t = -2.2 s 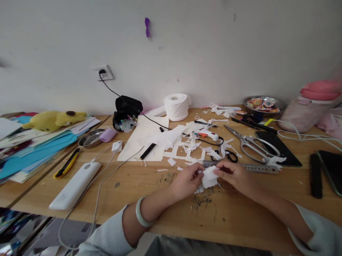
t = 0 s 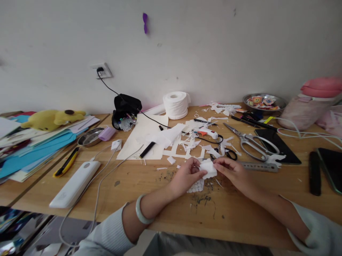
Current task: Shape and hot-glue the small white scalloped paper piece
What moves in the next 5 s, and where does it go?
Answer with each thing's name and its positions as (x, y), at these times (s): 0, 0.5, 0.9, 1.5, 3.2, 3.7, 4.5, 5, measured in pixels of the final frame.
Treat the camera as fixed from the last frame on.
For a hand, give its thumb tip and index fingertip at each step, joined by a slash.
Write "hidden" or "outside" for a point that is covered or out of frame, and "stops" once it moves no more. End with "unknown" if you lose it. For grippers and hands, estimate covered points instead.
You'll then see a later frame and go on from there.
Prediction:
small white scalloped paper piece: (208, 169) (207, 169) (208, 169) (207, 172) (201, 159) (199, 158) (189, 160) (189, 160)
white and orange hot glue gun: (207, 132) (207, 132) (207, 132) (207, 132) hidden (233, 143) (215, 146) (205, 143)
left hand: (208, 172)/(200, 168) (209, 171)/(200, 167) (208, 172)/(200, 167) (209, 176)/(205, 168) (199, 161)/(191, 162) (198, 160)/(190, 163) (181, 159)/(180, 159) (170, 147)/(168, 148)

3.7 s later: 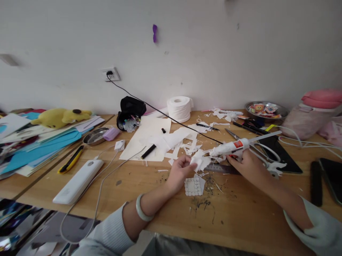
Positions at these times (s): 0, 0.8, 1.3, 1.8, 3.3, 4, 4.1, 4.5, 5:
small white scalloped paper piece: (199, 161) (190, 163) stops
white and orange hot glue gun: (233, 148) (216, 151) (206, 148) (205, 147) (217, 134) stops
thin white paper scrap: hidden hidden hidden (168, 141) (188, 154) (189, 157) stops
left hand: (198, 163)/(190, 166) (181, 162)/(181, 162) (171, 149)/(170, 150) (170, 143)/(167, 145) (187, 154)/(184, 159) (186, 158)/(183, 159) (186, 159)/(183, 160) (186, 159)/(184, 161) (185, 161)/(190, 160)
right hand: (227, 155)/(234, 157) (221, 156)/(221, 156) (217, 153)/(214, 150) (216, 152)/(213, 150) (193, 147)/(198, 153) (192, 158)/(198, 162) (192, 158)/(198, 162) (193, 159)/(198, 163) (193, 160)/(190, 160)

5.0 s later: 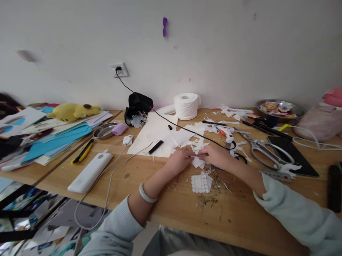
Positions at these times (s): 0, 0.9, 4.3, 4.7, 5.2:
right hand: (201, 157)/(197, 158) (199, 158)/(200, 160) outside outside outside

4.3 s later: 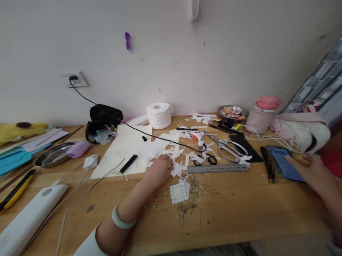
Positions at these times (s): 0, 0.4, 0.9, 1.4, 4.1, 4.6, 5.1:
right hand: (289, 154)/(302, 151) (308, 171)/(298, 173) (301, 160)/(290, 161) (299, 158)/(288, 160) (311, 165)/(297, 170) (307, 163)/(294, 167) unknown

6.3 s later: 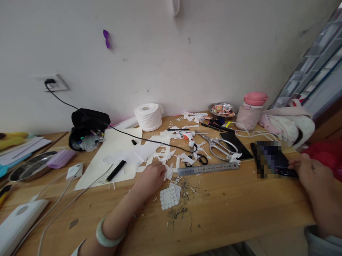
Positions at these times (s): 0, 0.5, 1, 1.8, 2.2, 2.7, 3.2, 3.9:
left hand: (162, 170)/(164, 177) (160, 172)/(164, 178) (161, 172)/(164, 177) (161, 172)/(164, 177) (160, 174)/(163, 179) (164, 178)/(165, 180) stops
right hand: (300, 157)/(291, 164) (298, 157)/(287, 162) (296, 157)/(288, 163) (299, 159)/(289, 163) (303, 159)/(290, 163) (307, 160)/(292, 163) stops

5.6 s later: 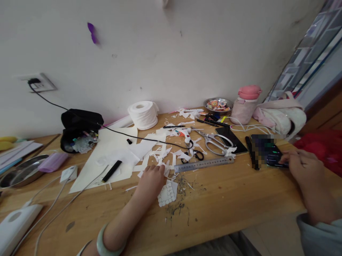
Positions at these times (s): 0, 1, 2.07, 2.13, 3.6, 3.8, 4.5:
right hand: (289, 154)/(282, 162) (301, 154)/(290, 159) (280, 149)/(270, 156) (280, 150)/(270, 156) (299, 156)/(290, 159) (299, 155)/(288, 159) (291, 152)/(283, 159)

